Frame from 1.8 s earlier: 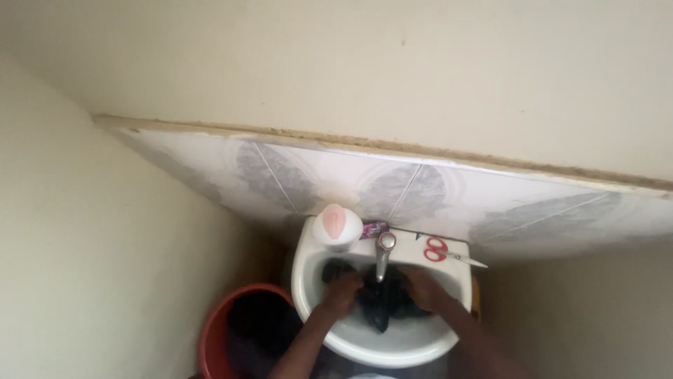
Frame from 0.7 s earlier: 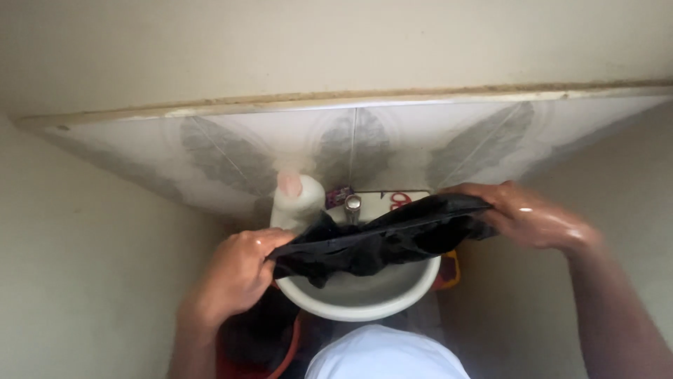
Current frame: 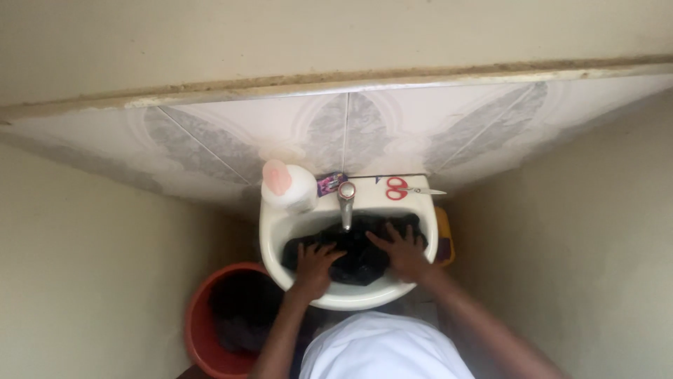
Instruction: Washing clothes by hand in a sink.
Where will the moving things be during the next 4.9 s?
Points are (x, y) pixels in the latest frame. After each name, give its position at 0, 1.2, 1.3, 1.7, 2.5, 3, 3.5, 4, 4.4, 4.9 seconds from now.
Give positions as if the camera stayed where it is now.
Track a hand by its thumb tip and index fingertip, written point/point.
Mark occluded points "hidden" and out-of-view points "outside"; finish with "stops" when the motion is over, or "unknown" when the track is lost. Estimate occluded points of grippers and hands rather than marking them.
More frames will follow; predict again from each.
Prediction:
black garment: (355, 251) (356, 277) (358, 278) (350, 261) (360, 248) (358, 245) (355, 247) (357, 256) (356, 267) (365, 259)
left hand: (327, 274)/(342, 254) (349, 274)/(346, 272) (349, 277)/(345, 274) (338, 256)/(340, 253) (248, 282)/(282, 254) (294, 274)/(308, 253) (335, 254)/(330, 233) (338, 252)/(332, 249) (335, 263)/(326, 253) (345, 251)/(336, 247)
right hand: (387, 260)/(365, 236) (369, 260)/(372, 259) (369, 260)/(371, 257) (361, 243)/(360, 240) (452, 222)/(413, 209) (418, 252)/(389, 217) (371, 253)/(362, 221) (360, 255)/(363, 231) (371, 265)/(367, 245) (375, 246)/(376, 234)

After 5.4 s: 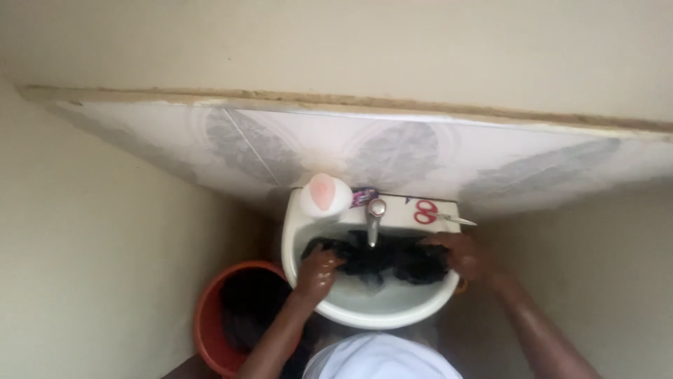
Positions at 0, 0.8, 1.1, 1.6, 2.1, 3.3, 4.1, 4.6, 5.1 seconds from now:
black garment: (379, 260) (440, 272) (399, 261) (373, 262) (371, 261) (375, 261) (402, 270) (391, 253) (369, 259)
left hand: (334, 267)/(338, 269) (289, 305)/(335, 266) (304, 277)/(330, 260) (361, 269)/(354, 251) (369, 271)/(357, 256) (347, 255)/(353, 247) (278, 278)/(307, 263) (293, 266)/(313, 244) (351, 268)/(349, 255)
right hand: (448, 263)/(421, 246) (580, 262)/(523, 215) (473, 249)/(439, 229) (385, 272)/(381, 238) (377, 272)/(384, 248) (412, 255)/(404, 236) (509, 247)/(474, 217) (479, 237)/(450, 211) (389, 270)/(380, 238)

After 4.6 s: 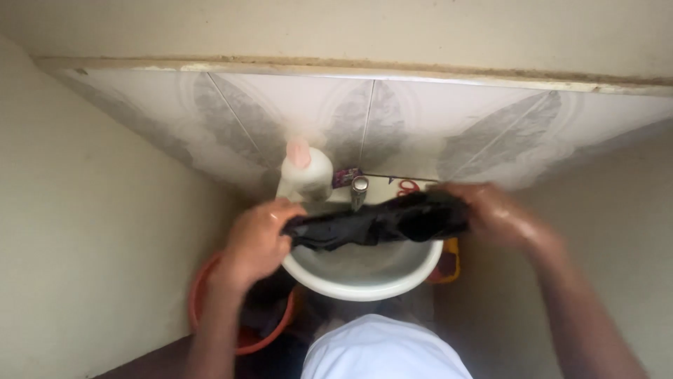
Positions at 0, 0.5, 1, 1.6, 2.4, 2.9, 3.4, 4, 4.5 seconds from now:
black garment: (374, 223) (364, 248) (359, 255) (365, 269) (366, 240) (379, 222) (375, 192) (391, 198) (379, 187)
left hand: (284, 234)/(302, 214) (347, 258)/(345, 245) (353, 260)/(342, 256) (354, 253)/(348, 247) (314, 256)/(314, 245) (282, 233)/(287, 221) (295, 156)/(292, 163) (387, 154)/(389, 150) (405, 241)/(337, 166)
right hand: (457, 208)/(431, 187) (383, 259)/(375, 228) (365, 264)/(371, 251) (381, 280)/(386, 268) (420, 230)/(404, 217) (451, 194)/(439, 188) (481, 126)/(461, 115) (382, 192)/(379, 115) (391, 183)/(382, 124)

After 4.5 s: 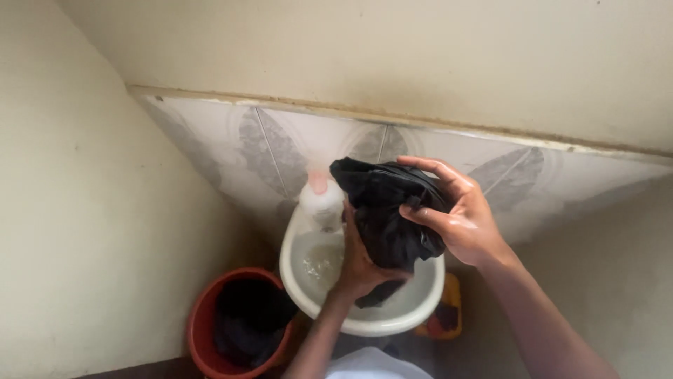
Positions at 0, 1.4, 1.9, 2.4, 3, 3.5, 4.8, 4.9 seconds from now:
black garment: (391, 219) (386, 265) (396, 270) (397, 281) (368, 310) (361, 307) (367, 299) (365, 298)
left hand: (412, 275)/(353, 199) (400, 245)/(401, 221) (394, 227)/(395, 215) (350, 258)/(348, 260) (355, 270)/(344, 254) (346, 266)/(330, 260) (324, 254)/(337, 229) (326, 249)/(332, 242)
right hand: (403, 213)/(399, 162) (387, 290)/(403, 238) (390, 275)/(378, 269) (403, 289)/(368, 283) (359, 306)/(350, 314) (349, 313)/(353, 309) (386, 285)/(340, 308) (387, 287)/(340, 306)

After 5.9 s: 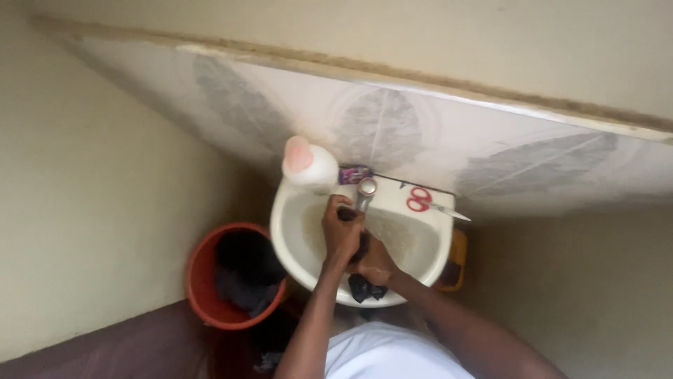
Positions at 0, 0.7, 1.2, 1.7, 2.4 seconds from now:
black garment: (360, 253) (363, 245) (364, 252) (370, 286) (353, 242)
left hand: (363, 211)/(351, 201) (350, 200)/(336, 201) (349, 207)/(341, 191) (321, 233)/(363, 139) (360, 197)/(348, 192)
right hand: (344, 266)/(345, 240) (343, 267)/(364, 228) (357, 278)/(354, 247) (419, 305)/(346, 295) (345, 272)/(341, 260)

